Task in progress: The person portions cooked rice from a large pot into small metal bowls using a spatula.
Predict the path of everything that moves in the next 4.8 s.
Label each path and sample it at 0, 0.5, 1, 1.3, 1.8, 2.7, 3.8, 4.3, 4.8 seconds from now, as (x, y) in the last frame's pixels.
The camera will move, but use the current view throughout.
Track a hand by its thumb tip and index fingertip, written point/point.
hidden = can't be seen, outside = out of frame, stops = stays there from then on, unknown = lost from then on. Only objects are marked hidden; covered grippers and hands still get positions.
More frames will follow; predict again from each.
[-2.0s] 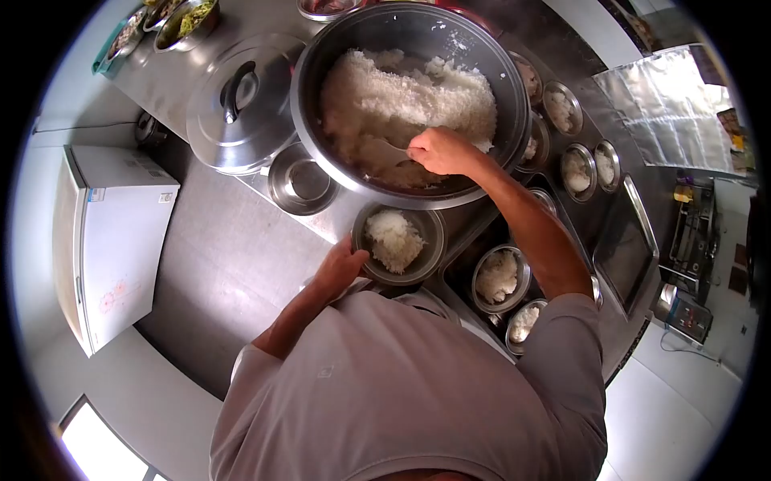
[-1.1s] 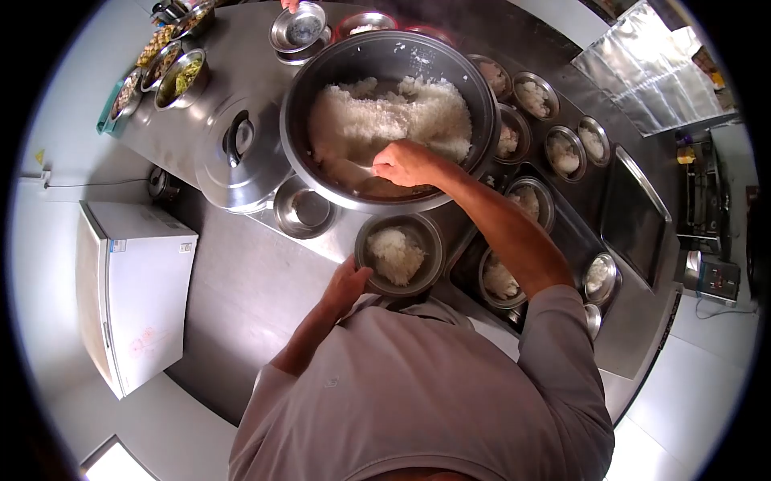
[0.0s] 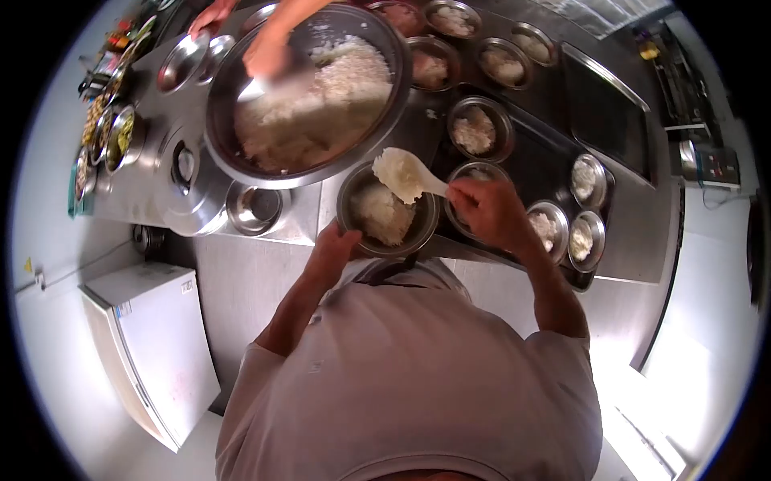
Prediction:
white plastic rice spatula: (416, 179) (466, 216) (587, 231) (598, 246) (585, 244) (398, 132) (234, 131) (254, 132) (258, 144)
small steel bowl: (387, 209) (456, 185) (538, 164) (555, 166) (560, 162) (531, 154) stops
left hand: (358, 234)/(365, 220) (421, 203)/(423, 189) (510, 168)/(515, 157) (535, 172)/(535, 164) (539, 189)/(534, 180) (242, 230)/(231, 229) (267, 198)/(220, 181) stops
right hand: (452, 195)/(451, 195) (483, 269)/(488, 239) (575, 266)/(582, 257) (586, 277)/(591, 269) (576, 276)/(577, 268) (421, 177)/(414, 173) (245, 109)/(251, 107) (255, 129)/(262, 121) (269, 136)/(278, 133)

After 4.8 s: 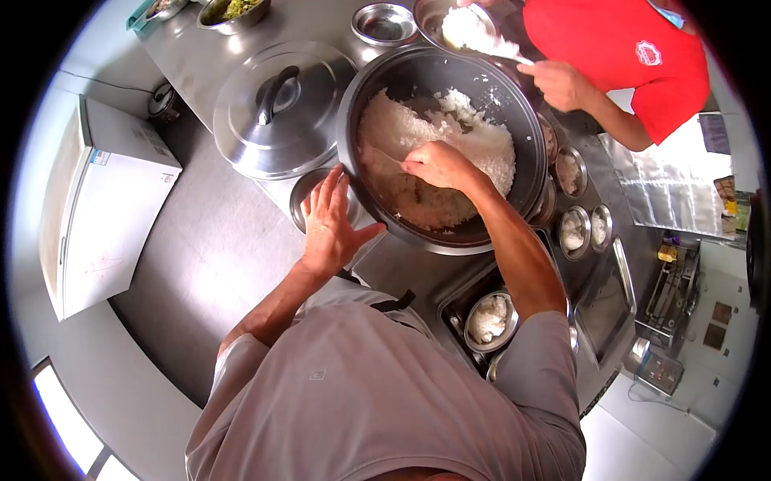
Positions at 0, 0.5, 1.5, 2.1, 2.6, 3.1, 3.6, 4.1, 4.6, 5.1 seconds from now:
white plastic rice spatula: (388, 161) (392, 169) (433, 169) (399, 197) (396, 278) (435, 289) (470, 209) (459, 209) (444, 203) (446, 197)
steel bowl with a handle: (320, 200) (320, 200) (323, 205) (327, 227) (363, 265) (402, 275) (418, 266) stops
left hand: (377, 227)/(347, 175) (379, 230)/(342, 178) (289, 207)/(282, 210) (294, 238)/(290, 247) (329, 276)/(323, 276) (370, 277)/(363, 277) (386, 272)/(376, 265) (391, 238)/(362, 191) stops
right hand: (407, 167)/(410, 168) (406, 171)/(411, 177) (452, 181)/(445, 191) (427, 212)/(420, 222) (416, 292)/(423, 294) (458, 314)/(460, 314) (492, 212)/(495, 215) (483, 201)/(487, 204) (452, 208)/(456, 214) (467, 201)/(471, 203)

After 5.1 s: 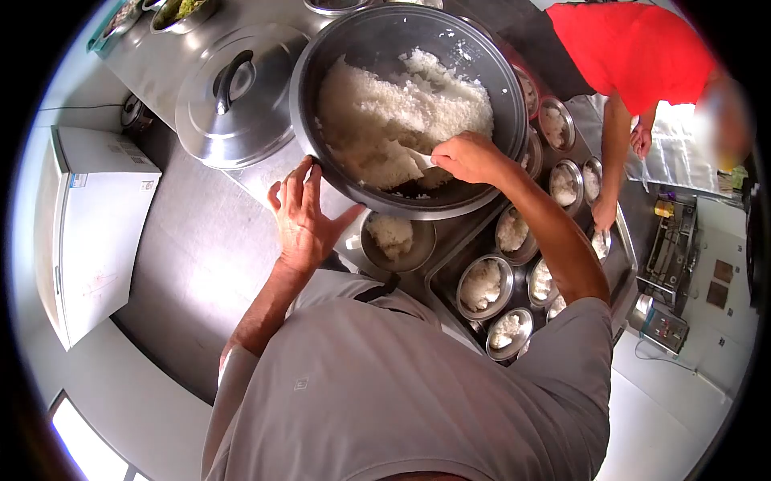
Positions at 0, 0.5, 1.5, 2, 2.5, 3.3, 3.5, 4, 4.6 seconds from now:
white plastic rice spatula: (417, 159) (422, 166) (401, 155) (457, 230) (434, 243) (403, 244) (423, 255) (443, 270) (462, 277)
left hand: (357, 210)/(322, 162) (358, 209)/(324, 160) (359, 212)/(320, 169) (355, 211)/(322, 171) (351, 212)/(322, 170) (307, 155)/(290, 134) (278, 57)/(274, 57) outside/(302, 3) (291, 3)/(288, 5)
right hand: (440, 161)/(446, 163) (442, 166)/(447, 164) (426, 160)/(428, 166) (482, 239)/(475, 245) (448, 278)/(452, 262) (412, 293)/(418, 268) (427, 300)/(433, 277) (437, 313)/(451, 292) (443, 313)/(456, 299)

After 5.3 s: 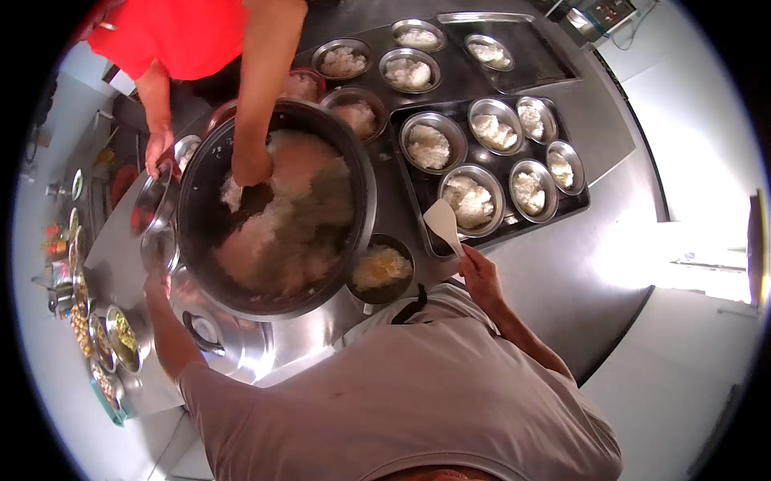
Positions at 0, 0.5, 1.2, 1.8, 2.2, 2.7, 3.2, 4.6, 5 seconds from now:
white plastic rice spatula: (446, 227) (449, 214) (282, 266) (288, 257) (287, 244) (297, 249) (290, 262) (237, 261) (243, 229)
small steel bowl: (158, 249) (152, 256) (190, 364) (223, 431) (186, 363) (183, 330) (182, 328) (226, 303) (224, 319)
left hand: (155, 261)/(157, 260) (168, 272)/(154, 266) (223, 356)/(219, 351) (258, 426)/(254, 424) (224, 346)/(221, 340) (226, 328)/(226, 320) (225, 327)/(231, 320) (237, 308)/(250, 308) (240, 325)/(252, 325)
right hand: (464, 258)/(458, 247) (469, 248)/(463, 236) (308, 252)/(309, 244) (314, 238)/(312, 236) (309, 230)/(310, 229) (292, 239)/(296, 233) (298, 253)/(303, 249) (280, 242)/(274, 239) (277, 219)/(281, 214)

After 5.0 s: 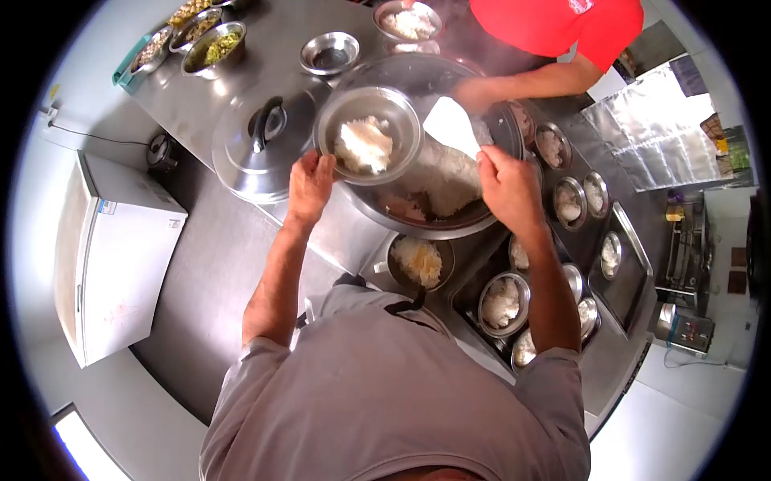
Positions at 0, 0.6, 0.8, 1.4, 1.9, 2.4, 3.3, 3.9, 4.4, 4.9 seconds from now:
white plastic rice spatula: (455, 130) (427, 187) (437, 197) (419, 189) (402, 181) (466, 169) (445, 141) (536, 163) (573, 272) (600, 326)
small steel bowl: (367, 135) (355, 128) (354, 128) (351, 127) (343, 121) (364, 125) (438, 154) (455, 156) (532, 249) (583, 311)
left hand: (329, 155)/(330, 167) (322, 156)/(326, 168) (323, 157)/(326, 168) (320, 157)/(326, 163) (308, 149)/(317, 153) (327, 144)/(333, 153) (393, 158)/(389, 171) (409, 158)/(412, 162) (495, 228)/(495, 229) (538, 274)/(528, 277)
right hand: (481, 157)/(480, 158) (451, 194)/(452, 193) (459, 197)/(462, 197) (407, 193)/(410, 193) (425, 186)/(425, 188) (492, 183)/(490, 189) (472, 184)/(473, 167) (523, 206)/(529, 208) (550, 291)/(538, 294) (584, 338)/(574, 338)

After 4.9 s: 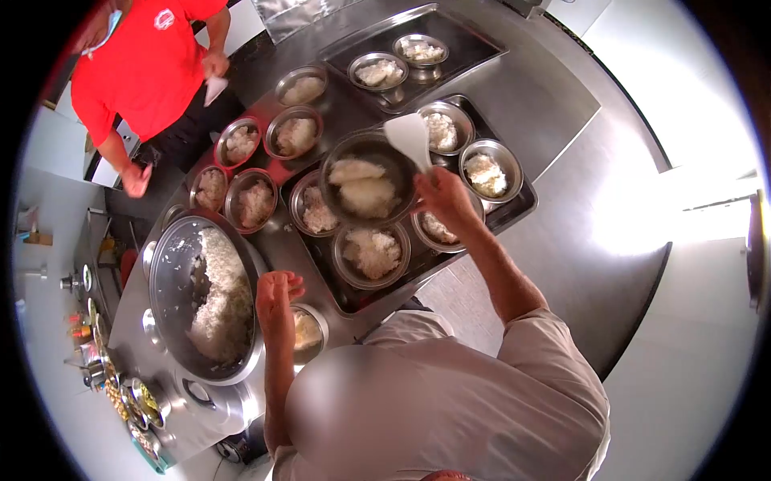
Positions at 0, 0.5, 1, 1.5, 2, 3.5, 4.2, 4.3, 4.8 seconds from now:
white plastic rice spatula: (411, 142) (463, 92) (493, 55) (490, 49) (448, 60) (384, 231) (221, 274) (199, 324) (188, 341)
small steel bowl: (369, 179) (422, 99) (463, 47) (460, 38) (453, 41) stops
small steel bowl: hidden hidden hidden hidden hidden (151, 331) (134, 363) (142, 371) (165, 389)
left hand: (279, 274)/(289, 277) (241, 309)/(248, 304) (215, 330)/(226, 326) (224, 347)/(233, 344) (229, 407)/(235, 402) (151, 344)/(155, 349) (151, 381)/(155, 378) (159, 390)/(163, 387) (185, 399)/(185, 396)
right hand: (417, 175)/(418, 185) (458, 109)/(452, 114) (477, 58)/(476, 61) (474, 49)/(468, 52) (435, 75)/(432, 80) (377, 259)/(383, 251) (245, 295)/(245, 284) (214, 329)/(215, 320) (183, 327)/(186, 320)

